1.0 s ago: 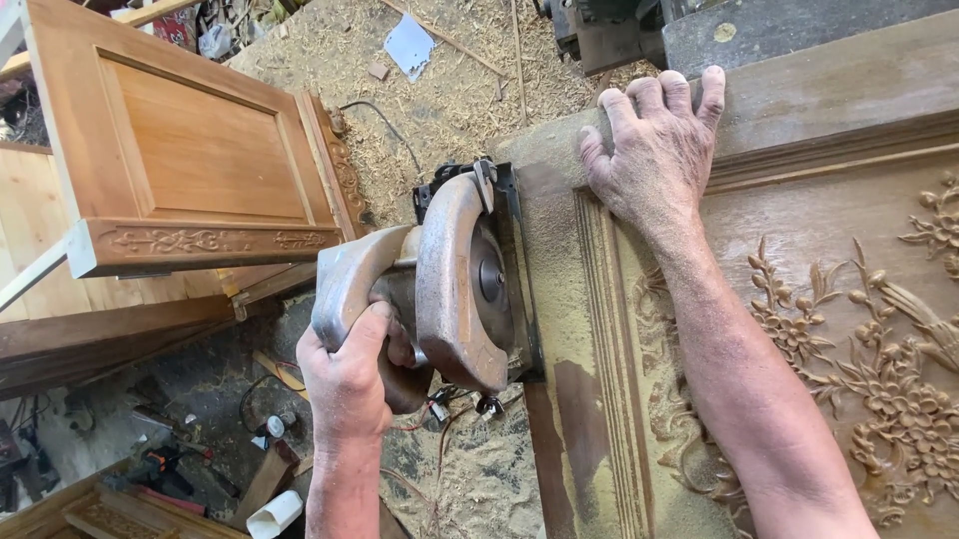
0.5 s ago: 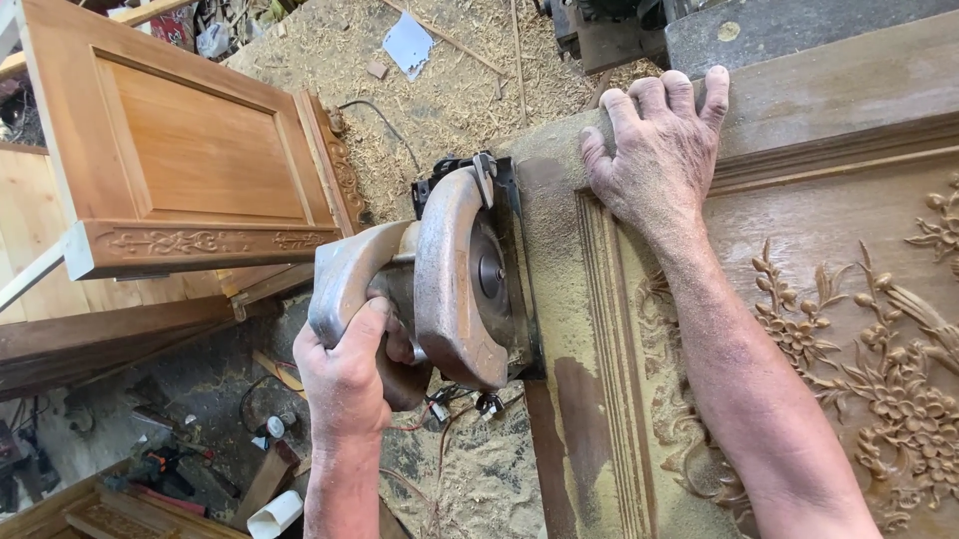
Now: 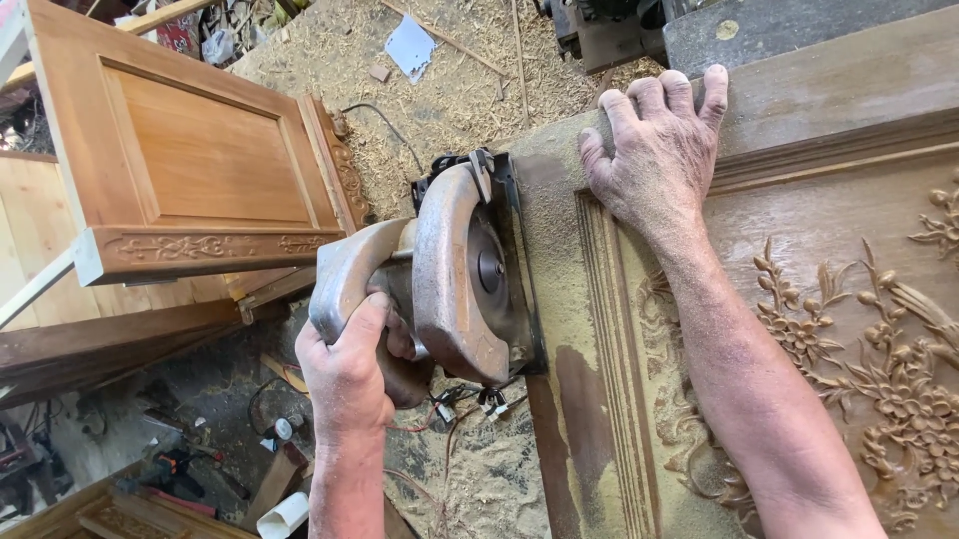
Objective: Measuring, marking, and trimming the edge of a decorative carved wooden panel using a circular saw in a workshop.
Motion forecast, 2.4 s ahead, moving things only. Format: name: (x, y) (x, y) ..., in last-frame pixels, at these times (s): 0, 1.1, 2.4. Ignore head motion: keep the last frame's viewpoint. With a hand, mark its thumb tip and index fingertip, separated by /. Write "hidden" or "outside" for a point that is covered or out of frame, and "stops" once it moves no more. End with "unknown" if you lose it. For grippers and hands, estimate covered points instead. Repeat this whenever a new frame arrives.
grey metal circular saw: (441, 277) (445, 266) (452, 233)
left hand: (378, 292)/(376, 277) (378, 276)/(376, 262) (375, 248)/(383, 273)

